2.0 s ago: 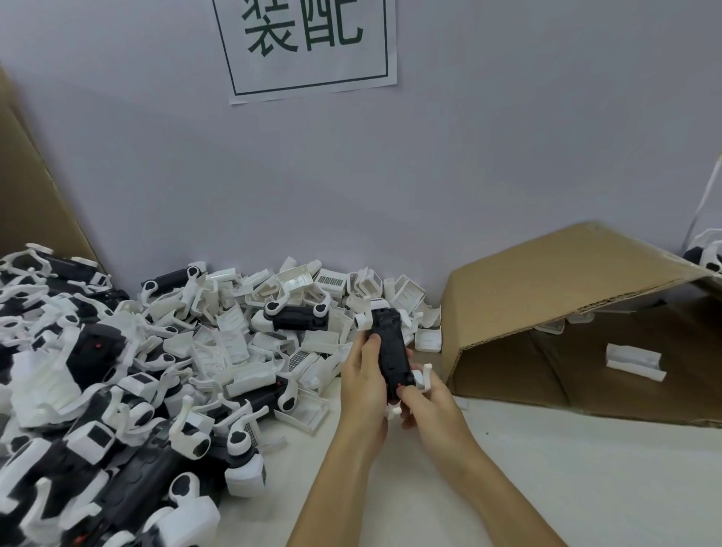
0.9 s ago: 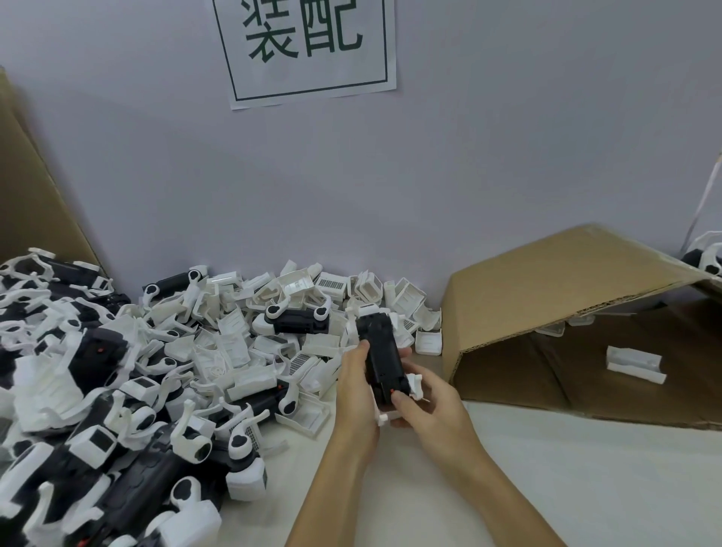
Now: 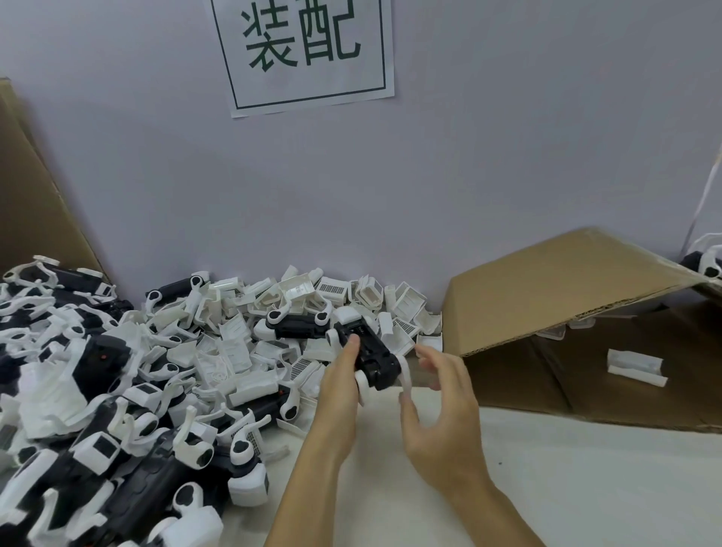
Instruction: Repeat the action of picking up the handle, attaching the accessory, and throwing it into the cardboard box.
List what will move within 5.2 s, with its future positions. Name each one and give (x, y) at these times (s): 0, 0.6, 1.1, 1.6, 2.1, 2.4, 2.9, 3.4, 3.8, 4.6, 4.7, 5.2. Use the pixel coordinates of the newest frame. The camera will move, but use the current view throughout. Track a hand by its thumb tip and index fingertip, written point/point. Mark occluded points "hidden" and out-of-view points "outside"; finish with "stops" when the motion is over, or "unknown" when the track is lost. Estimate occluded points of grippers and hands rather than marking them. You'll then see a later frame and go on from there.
black handle with white legs: (368, 353) (297, 339) (319, 340) (351, 347) (406, 366) (419, 370) (400, 381) (412, 370) (417, 365) (414, 365) (409, 360) (415, 363)
white vented cover: (300, 420) (315, 419) (389, 405) (409, 424) (422, 371) (429, 375) (401, 382) (412, 369) (416, 364) (415, 365) (410, 358) (415, 363)
left hand: (358, 331)/(384, 347) (287, 326)/(313, 328) (310, 329)/(331, 333) (342, 332)/(360, 340) (399, 351)/(416, 345) (429, 355)/(438, 348) (405, 358)/(423, 375) (397, 338)/(419, 354) (401, 333)/(423, 357) (404, 348)/(421, 357) (407, 359)/(421, 355) (407, 356)/(424, 351)
right hand: (404, 393)/(411, 347) (302, 433)/(322, 378) (399, 385)/(390, 403) (388, 432)/(384, 399) (412, 366)/(432, 342) (410, 368)/(436, 348) (412, 362)/(387, 365) (419, 342)/(398, 352) (424, 334)/(405, 352) (421, 350)/(402, 347) (419, 357)/(403, 345) (422, 356)/(406, 350)

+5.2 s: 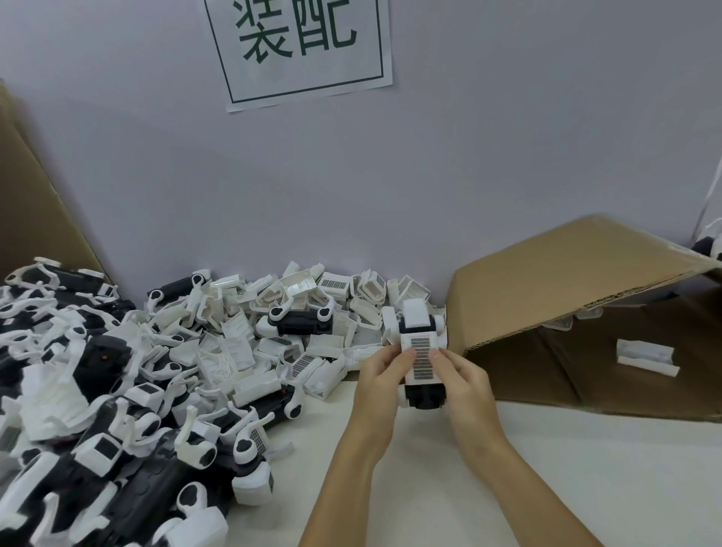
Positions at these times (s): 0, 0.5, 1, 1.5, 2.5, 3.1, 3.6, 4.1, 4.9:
black handle with white legs: (420, 358) (411, 348) (401, 364) (398, 372) (411, 348) (367, 369) (505, 204) outside hidden
white vented cover: (420, 358) (414, 347) (407, 354) (399, 360) (419, 334) (377, 360) hidden hidden hidden
left hand: (411, 350)/(429, 345) (405, 337)/(415, 341) (345, 322)/(342, 356) (358, 341)/(378, 338) (366, 327)/(369, 318) (325, 372)/(340, 356) (317, 363)/(333, 349) (334, 372)/(343, 358) (294, 320)/(306, 294)
right hand: (426, 350)/(410, 344) (415, 357)/(417, 337) (424, 356)/(420, 389) (427, 352)/(406, 353) (444, 342)/(419, 356) (372, 389)/(366, 381) (534, 214)/(485, 222) (407, 389)/(386, 381) (414, 391)/(389, 383)

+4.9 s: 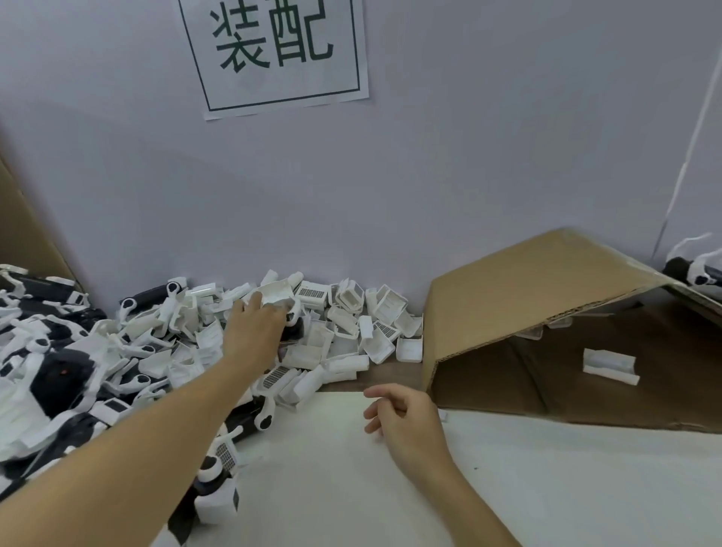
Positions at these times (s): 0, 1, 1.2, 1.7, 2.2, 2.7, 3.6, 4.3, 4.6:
black handle with white legs: (276, 327) (356, 385) (376, 360) (368, 360) (381, 367) (387, 377) (321, 360) (351, 361) (380, 368)
left hand: (269, 330)/(282, 303) (361, 380)/(364, 334) (376, 334)/(311, 306) (369, 350)/(377, 354) (383, 360)/(389, 357) (373, 394)/(391, 396) (331, 330)/(330, 339) (345, 358)/(352, 347) (372, 384)/(389, 354)
right hand: (386, 402)/(361, 394) (361, 408)/(366, 358) (365, 387)/(381, 361) (347, 395)/(373, 359) (361, 399)/(371, 377) (375, 372)/(403, 351) (373, 393)/(373, 363) (348, 397)/(379, 357) (355, 388)/(395, 340)

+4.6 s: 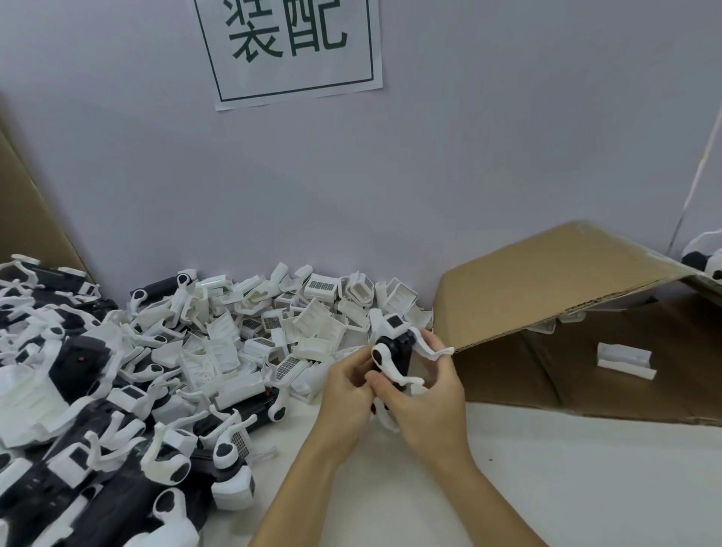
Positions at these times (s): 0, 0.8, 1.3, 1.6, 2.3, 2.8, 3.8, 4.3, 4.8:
black handle with white legs: (394, 359) (345, 360) (372, 362) (370, 361) (373, 360) (370, 360) (301, 341) (291, 336) (335, 348)
white vented cover: hidden hidden hidden hidden hidden hidden (359, 355) (350, 359) (391, 376)
left hand: (385, 375)/(403, 345) (326, 350)/(354, 345) (356, 352)/(374, 354) (353, 351)/(371, 353) (356, 351)/(373, 355) (355, 350)/(371, 350) (296, 322)/(293, 319) (284, 319)/(289, 316) (328, 330)/(342, 336)
right hand: (369, 378)/(409, 331) (376, 376)/(371, 361) (386, 393)/(372, 383) (390, 397)/(374, 383) (385, 392)/(377, 379) (377, 392)/(373, 378) (380, 392)/(370, 375) (359, 365)/(359, 346) (373, 378)/(405, 357)

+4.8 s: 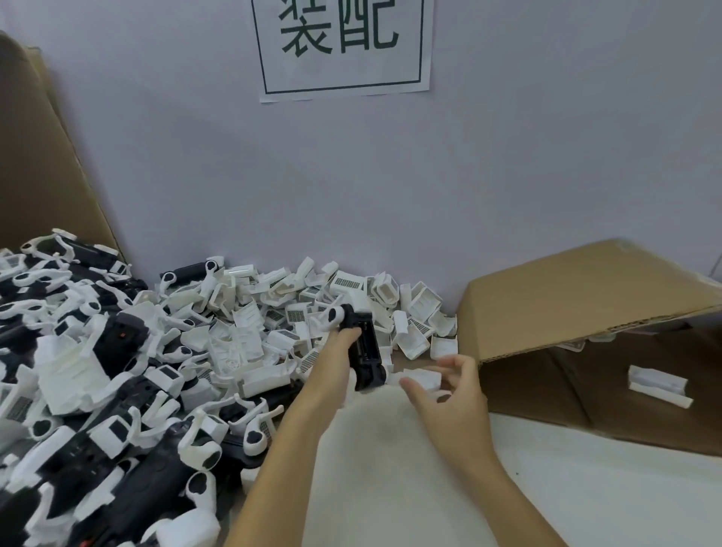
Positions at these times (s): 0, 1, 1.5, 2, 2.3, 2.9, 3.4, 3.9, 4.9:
black handle with white legs: (362, 347) (410, 377) (408, 364) (413, 362) (401, 356) (401, 356) (414, 357) (416, 373) (412, 368)
white vented cover: (420, 380) (423, 368) (415, 361) (416, 359) (412, 357) (421, 363) (420, 362) (419, 375) (413, 362)
left hand: (358, 329)/(369, 335) (409, 346)/(426, 350) (403, 338)/(419, 338) (415, 334)/(427, 354) (404, 335)/(413, 339) (381, 347)/(406, 346) (417, 340)/(427, 339) (413, 343)/(431, 354) (411, 353)/(427, 359)
right hand: (399, 380)/(434, 363) (415, 361)/(413, 352) (412, 363)/(404, 359) (427, 353)/(400, 369) (406, 362)/(407, 342) (408, 364)/(408, 366) (405, 365)/(410, 351) (422, 343)/(398, 360) (420, 358)/(399, 358)

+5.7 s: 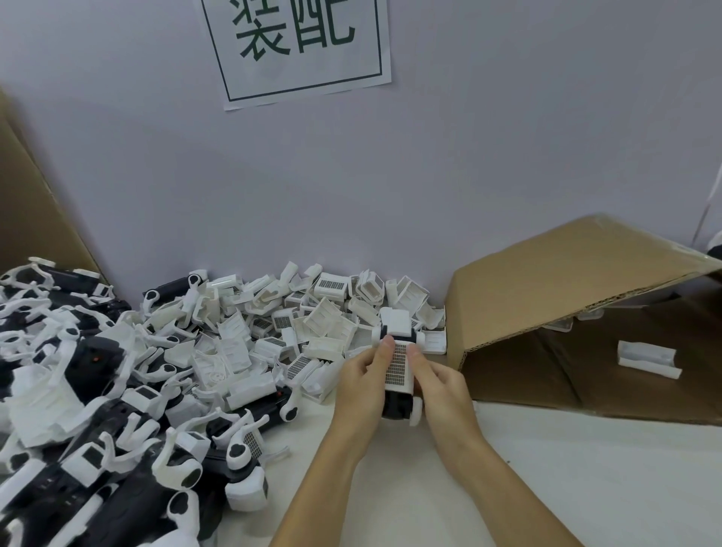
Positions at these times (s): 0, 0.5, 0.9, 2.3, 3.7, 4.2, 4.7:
black handle with white legs: (397, 368) (402, 365) (394, 341) (396, 337) hidden hidden hidden
white vented cover: (397, 367) (402, 357) (394, 335) (413, 336) hidden hidden hidden
black handle with white legs: (256, 411) (256, 411) (256, 411) (256, 411) hidden hidden (382, 357)
left hand: (391, 335)/(412, 354) (403, 356)/(420, 355) (374, 323)/(411, 326) (294, 307)/(299, 303) (297, 383)/(289, 361) (281, 368)/(295, 367) (372, 325)/(395, 326)
right hand: (403, 347)/(383, 362) (408, 354)/(389, 353) (383, 365)/(404, 335) (406, 323)/(390, 328) (409, 393)/(387, 381) (410, 391)/(388, 380) (425, 362)/(396, 393)

